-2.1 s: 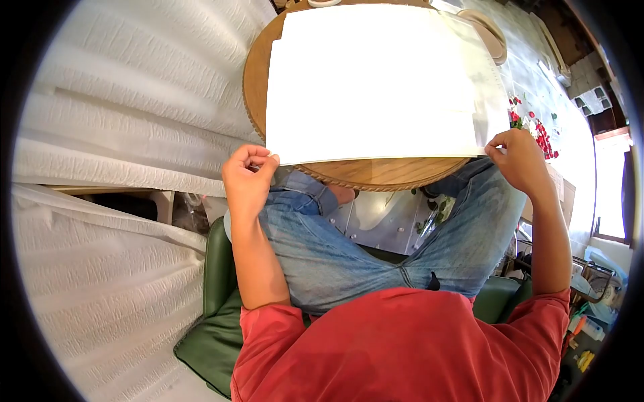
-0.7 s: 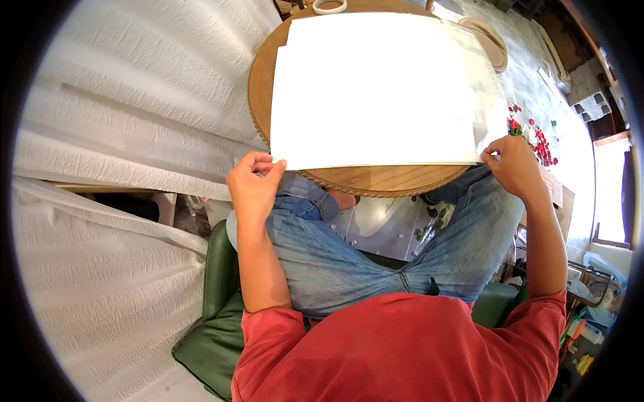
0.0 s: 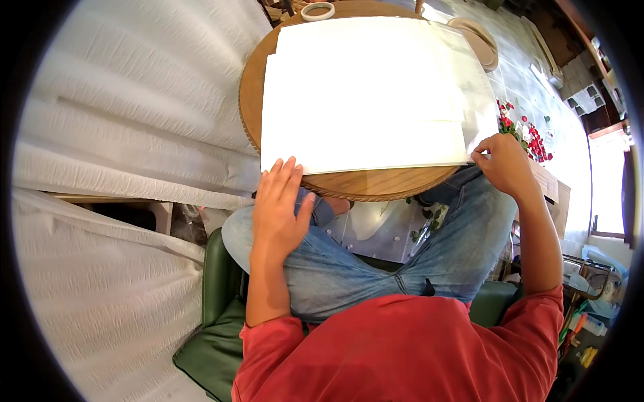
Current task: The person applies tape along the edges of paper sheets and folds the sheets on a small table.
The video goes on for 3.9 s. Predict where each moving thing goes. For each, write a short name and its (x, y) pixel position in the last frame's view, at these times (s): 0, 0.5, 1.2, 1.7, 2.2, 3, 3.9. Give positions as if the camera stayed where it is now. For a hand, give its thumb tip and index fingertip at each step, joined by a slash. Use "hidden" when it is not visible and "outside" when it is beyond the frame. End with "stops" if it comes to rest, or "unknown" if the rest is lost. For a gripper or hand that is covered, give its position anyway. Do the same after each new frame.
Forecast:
left hand: (308, 195)/(300, 165) (332, 200)/(317, 164) (372, 202)/(371, 161) (383, 199)/(386, 153) (384, 199)/(386, 153) (358, 196)/(343, 147) (433, 200)/(441, 152)

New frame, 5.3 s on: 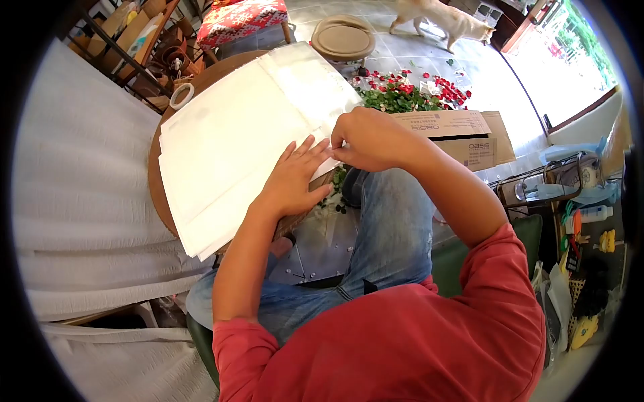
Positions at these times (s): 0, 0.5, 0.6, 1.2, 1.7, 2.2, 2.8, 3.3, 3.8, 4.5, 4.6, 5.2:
roll of white tape: hidden hidden hidden hidden hidden hidden hidden hidden (370, 178) (362, 171) (360, 170) (354, 166)
left hand: (326, 189)/(330, 151) (329, 186)/(321, 136) (326, 187)/(328, 144) (323, 186)/(336, 159) (329, 197)/(333, 154) (295, 226)/(289, 184) (320, 181)/(331, 146) (321, 184)/(331, 145) (323, 186)/(332, 142) (310, 210)/(308, 154) (297, 216)/(285, 169) (272, 229)/(274, 191)
right hand: (338, 156)/(345, 150) (345, 144)/(348, 140) (345, 145)/(348, 140) (347, 148)/(350, 144) (347, 150)/(352, 147) (347, 152)/(348, 150) (344, 158)/(348, 155) (348, 181)/(353, 181) (356, 214)/(355, 209) (350, 204)/(358, 204) (348, 196)/(359, 196) (342, 164)/(346, 161)

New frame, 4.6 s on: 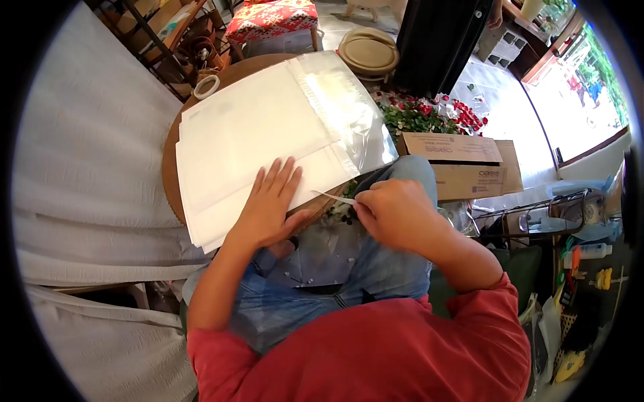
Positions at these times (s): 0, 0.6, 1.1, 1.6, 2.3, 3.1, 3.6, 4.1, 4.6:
roll of white tape: (375, 185) (369, 179) (361, 186) (364, 184) (369, 183) (370, 183) (370, 184) (369, 185) hidden
left hand: (307, 221)/(302, 173) (281, 230)/(288, 194) (285, 236)/(292, 194) (292, 231)/(300, 191) (310, 219)/(324, 184) (266, 244)/(259, 200) (255, 247)/(254, 214) (315, 183)/(313, 177) (323, 184)/(312, 183)
right hand: (361, 207)/(371, 209) (358, 176)/(361, 174) (345, 179)/(353, 181) (346, 178)/(352, 175) stops

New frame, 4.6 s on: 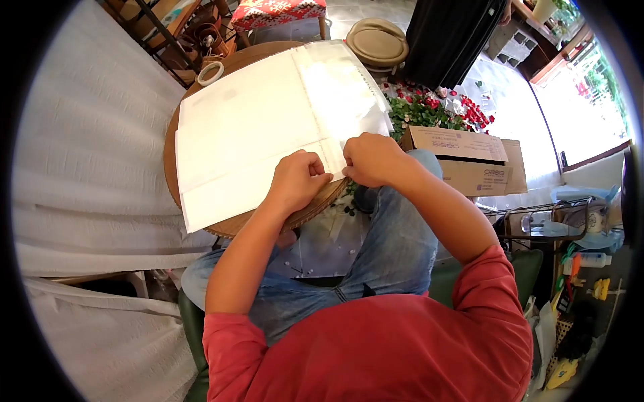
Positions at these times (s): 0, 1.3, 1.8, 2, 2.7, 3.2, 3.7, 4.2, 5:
left hand: (328, 176)/(317, 174) (327, 205)/(319, 181) (315, 226)/(299, 196) (273, 287)/(249, 270) (282, 346)/(275, 341) (303, 348)/(298, 344) (304, 348)/(299, 345) (303, 344)/(292, 341) (306, 338)/(299, 338)
right hand: (350, 171)/(357, 165) (406, 242)/(407, 219) (394, 237)/(398, 216) (344, 271)/(341, 256) (275, 336)/(253, 329) (272, 333)/(262, 328) (296, 333)/(283, 328) (288, 339)/(278, 334) (286, 332)/(277, 330)

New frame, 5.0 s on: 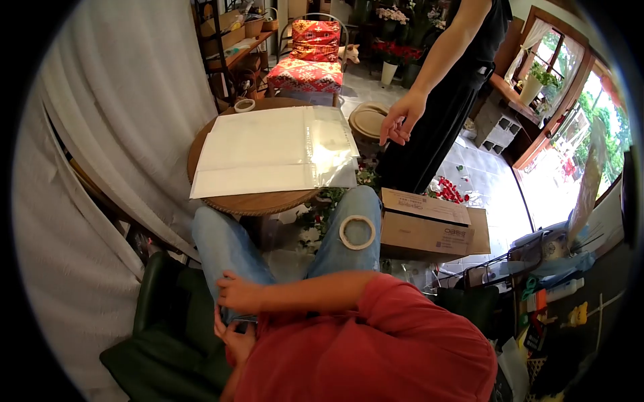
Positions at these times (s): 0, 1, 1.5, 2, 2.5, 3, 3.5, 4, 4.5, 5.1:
white paper sheet with clear plastic strip: (280, 136) (280, 136) (280, 136) (280, 136) (275, 136) (275, 134) (271, 131) (271, 133) (265, 147) (267, 144)
small flat labeled box: hidden (405, 139) (410, 125) hidden hidden hidden hidden hidden hidden hidden
left hand: (249, 322)/(243, 321) (282, 298)/(277, 277) (277, 278)/(274, 263) (272, 233)/(271, 220) (271, 239)/(269, 224) (246, 191)/(244, 180) (232, 166)/(233, 161) (225, 166)/(226, 156) (215, 183)/(219, 176) (219, 190)/(219, 182)
right hand: (233, 307)/(226, 302) (413, 146)/(405, 147) (409, 126)/(406, 125) (297, 165)/(294, 157) (300, 160)/(298, 155) (300, 151)/(299, 149) (301, 156)/(295, 150) (303, 162)/(301, 157) (304, 183)/(295, 175) (307, 183)/(301, 175)

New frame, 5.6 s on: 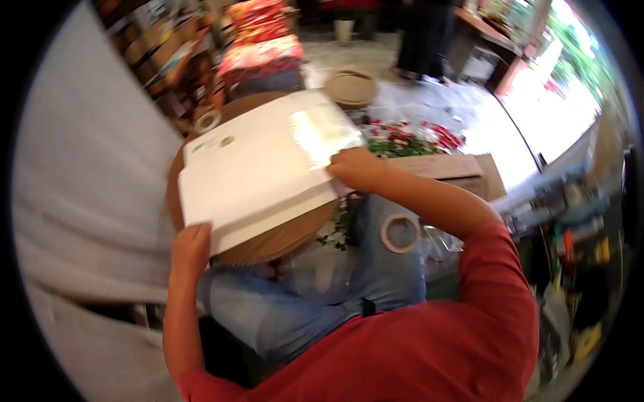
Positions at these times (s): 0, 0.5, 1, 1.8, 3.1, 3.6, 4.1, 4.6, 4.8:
roll of white tape: (401, 233) (401, 233) (401, 233) (401, 233) (393, 230) (376, 235) (277, 163) (271, 189) (273, 189)
white paper sheet with clear plastic strip: (270, 169) (314, 153) (462, 132) (436, 182) (434, 177) stops
left hand: (205, 234)/(208, 225) (238, 193)/(243, 182) (421, 154)/(421, 153) (410, 201)/(410, 197) (394, 257)/(400, 231) (367, 255)/(373, 236) (253, 237)/(245, 207) (251, 224)/(238, 198) (261, 230)/(252, 202)
right hand: (340, 173)/(337, 172) (406, 128)/(399, 122) (518, 150)/(516, 139) (461, 192)/(463, 177) (422, 227)/(424, 211) (379, 263)/(375, 255) (277, 174)/(270, 159) (274, 190)/(268, 179) (277, 189)/(270, 178)

